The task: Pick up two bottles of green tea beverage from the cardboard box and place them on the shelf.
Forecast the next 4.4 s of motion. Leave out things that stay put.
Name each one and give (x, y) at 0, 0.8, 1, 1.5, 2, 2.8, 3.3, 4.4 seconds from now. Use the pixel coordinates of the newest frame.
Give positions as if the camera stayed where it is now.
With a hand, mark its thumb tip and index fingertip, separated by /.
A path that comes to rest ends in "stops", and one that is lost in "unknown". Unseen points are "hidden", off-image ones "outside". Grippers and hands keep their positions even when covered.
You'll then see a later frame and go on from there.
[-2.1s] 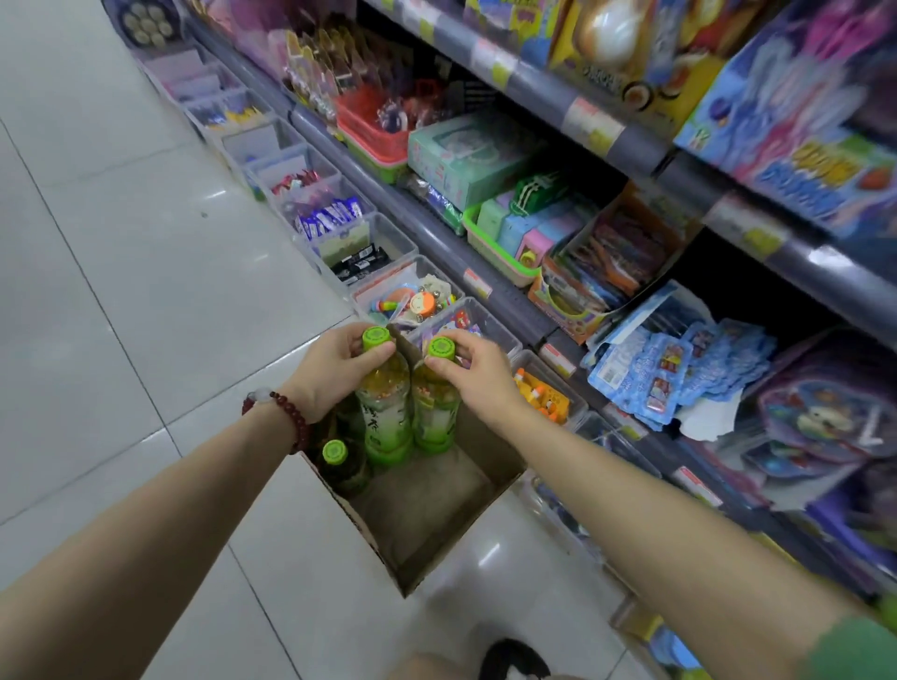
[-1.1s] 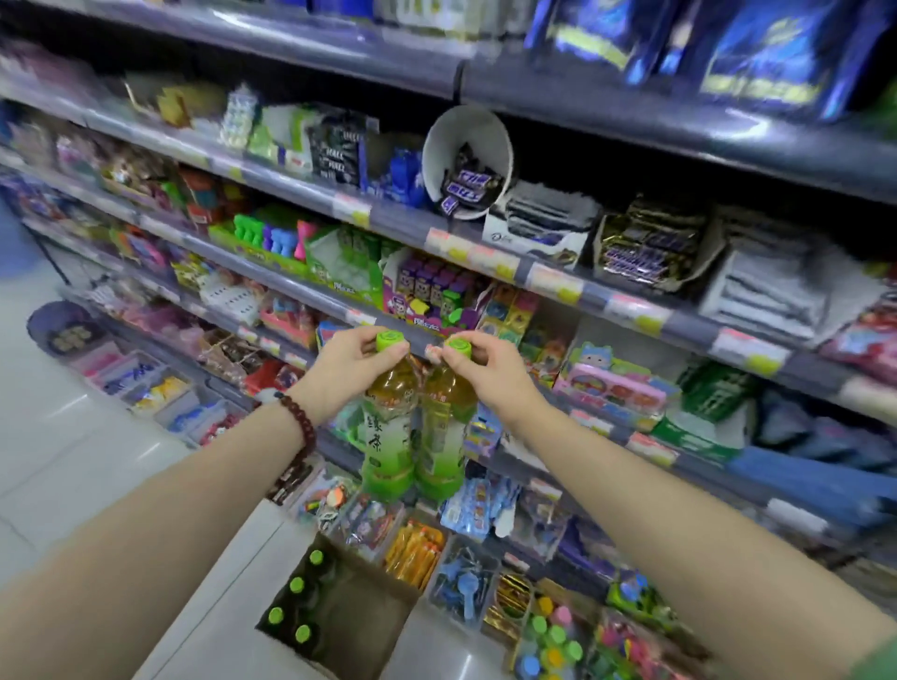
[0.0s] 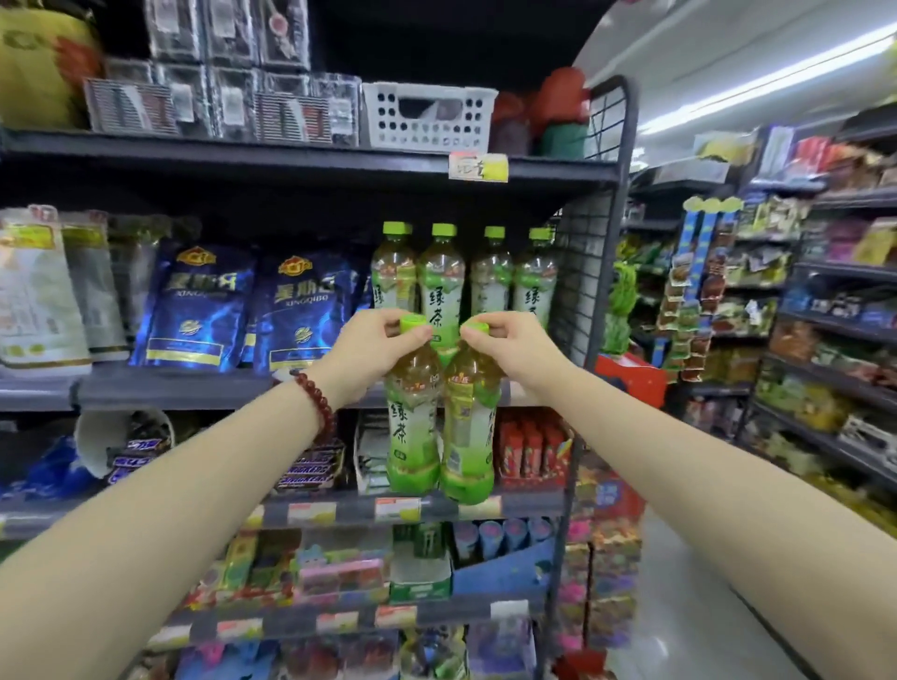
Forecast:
green tea bottle: (413, 411) (501, 291) (507, 293) (502, 297) (495, 297) stops
green tea bottle: (471, 416) (554, 298) (556, 297) (552, 297) (545, 297) (539, 299) stops
left hand: (432, 327)/(432, 329) (527, 224)/(523, 216) (533, 225)/(527, 221) (523, 261)/(488, 226) (508, 329)/(472, 296) (501, 341)/(468, 308) (496, 339)/(464, 310) (451, 370)/(446, 363)
right hand: (459, 328)/(458, 327) (550, 231)/(551, 229) (551, 227)/(553, 227) (543, 263)/(570, 242) (529, 318)/(552, 293) (522, 330)/(542, 304) (521, 331)/(541, 307) (512, 370)/(517, 353)

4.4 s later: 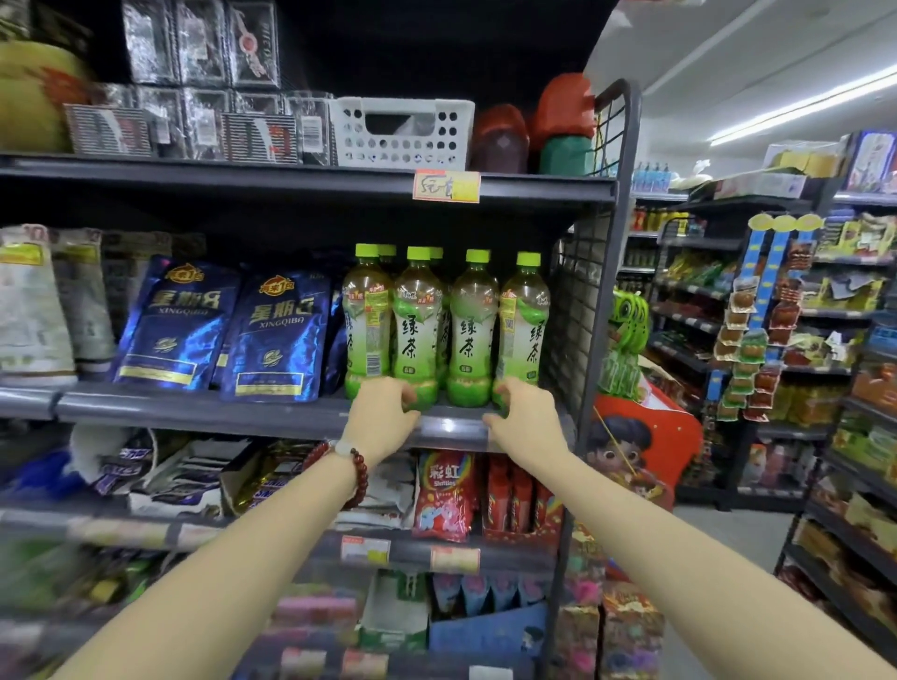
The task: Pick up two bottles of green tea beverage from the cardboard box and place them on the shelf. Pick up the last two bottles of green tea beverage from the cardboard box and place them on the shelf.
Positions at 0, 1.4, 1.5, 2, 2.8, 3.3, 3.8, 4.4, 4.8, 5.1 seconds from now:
left hand: (415, 407)/(414, 398) outside outside outside outside outside outside outside outside outside
right hand: (487, 412)/(497, 392) outside outside outside outside outside outside outside outside outside

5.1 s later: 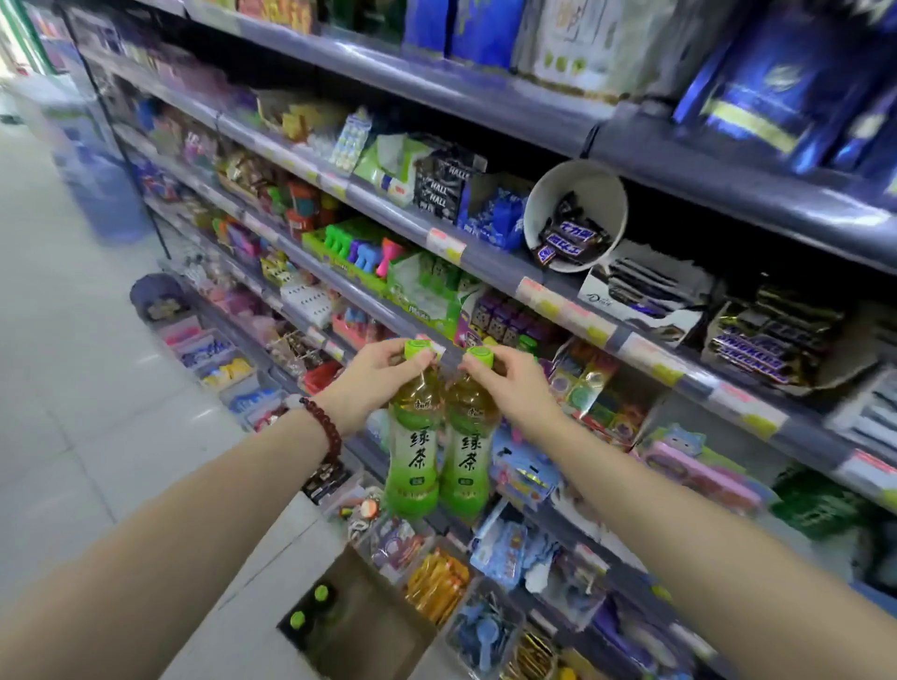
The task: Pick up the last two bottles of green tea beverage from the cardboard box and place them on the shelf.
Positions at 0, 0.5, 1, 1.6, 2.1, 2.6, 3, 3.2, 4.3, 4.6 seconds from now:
green tea bottle: (415, 433) (586, 344) outside hidden outside outside outside outside outside outside
green tea bottle: (468, 435) (645, 373) outside outside outside outside outside outside outside outside
left hand: (432, 354)/(439, 356) (651, 230)/(662, 243) outside unknown
right hand: (461, 353)/(461, 370) (695, 251)/(677, 271) outside unknown

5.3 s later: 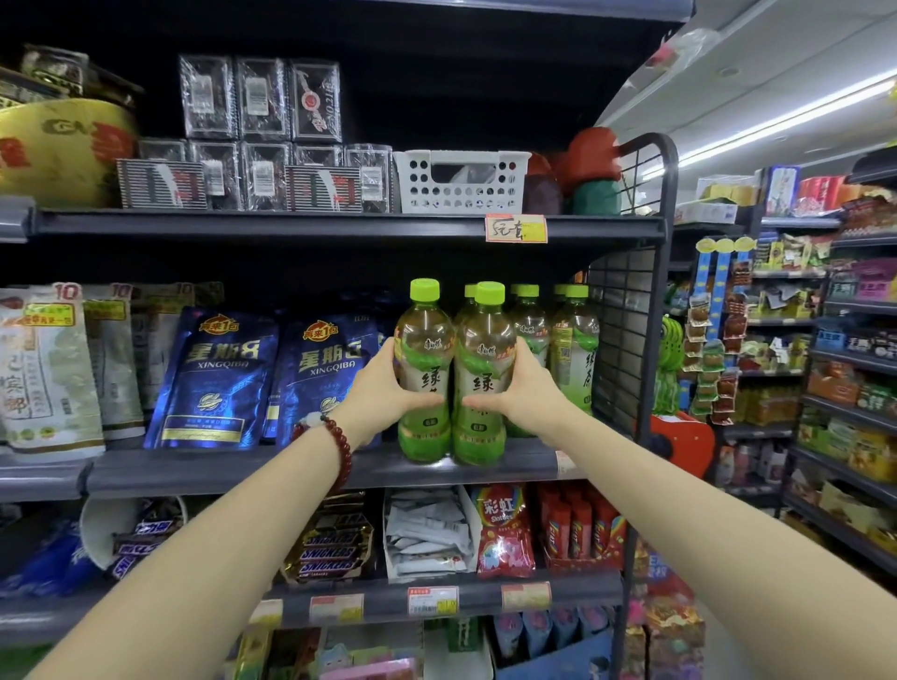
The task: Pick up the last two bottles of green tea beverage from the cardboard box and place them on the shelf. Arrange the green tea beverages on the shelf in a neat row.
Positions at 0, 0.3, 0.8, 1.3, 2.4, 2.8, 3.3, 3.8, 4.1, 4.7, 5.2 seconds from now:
green tea bottle: (423, 373) (423, 351) (424, 361) (423, 365) (423, 364) (422, 354) stops
green tea bottle: (484, 376) (483, 353) (479, 355) (473, 359) stops
left hand: (448, 398)/(426, 350) (445, 373)/(424, 331) (444, 378)/(424, 335) (443, 380)/(421, 346) (430, 407)/(404, 369) (381, 472)/(382, 456) outside outside outside outside outside
right hand: (462, 396)/(493, 336) (460, 373)/(485, 325) (458, 368)/(484, 325) (453, 377)/(481, 333) (462, 412)/(489, 395) (473, 451)/(480, 431) outside/(286, 654) outside outside outside outside

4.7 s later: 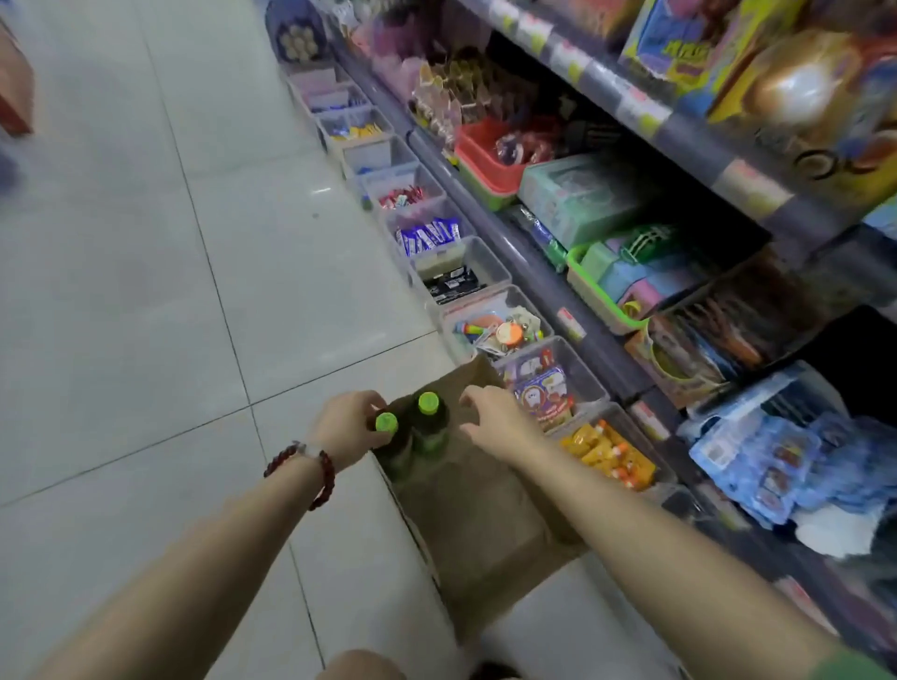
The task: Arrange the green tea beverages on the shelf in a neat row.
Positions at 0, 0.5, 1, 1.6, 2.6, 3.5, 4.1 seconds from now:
green tea bottle: (392, 446) (389, 446) (394, 439) (456, 316) hidden hidden hidden
green tea bottle: (429, 425) (425, 426) (433, 426) (516, 346) hidden hidden hidden
left hand: (390, 435)/(386, 408) (390, 438)/(393, 412) (404, 430)/(398, 407) (475, 294)/(458, 269) unknown
right hand: (459, 422)/(461, 398) (420, 413)/(422, 393) (426, 415)/(432, 391) (505, 308)/(518, 289) unknown

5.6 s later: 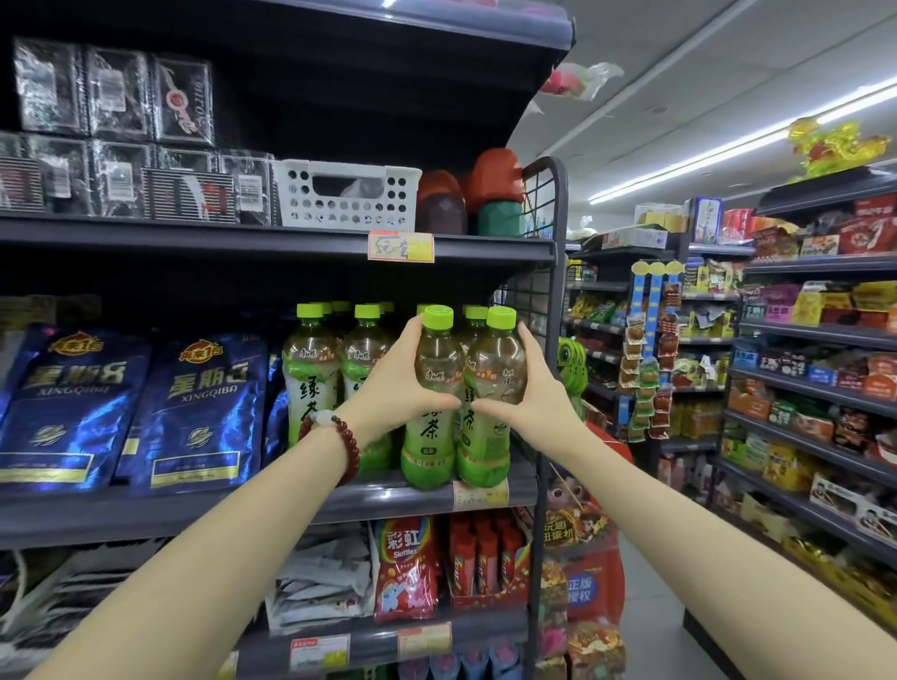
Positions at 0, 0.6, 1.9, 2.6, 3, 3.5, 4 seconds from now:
green tea bottle: (491, 400) (491, 399) (473, 389) stops
left hand: (466, 402)/(436, 310) (456, 433)/(436, 385) (442, 408)/(398, 385) (446, 410)/(401, 389) (441, 412)/(402, 385) (440, 421)/(400, 393) (423, 432)/(403, 410)
right hand: (472, 402)/(513, 323) (472, 431)/(496, 387) (461, 410)/(483, 399) (463, 410)/(493, 391) (469, 414)/(478, 396) (469, 414)/(483, 392) (479, 426)/(497, 414)

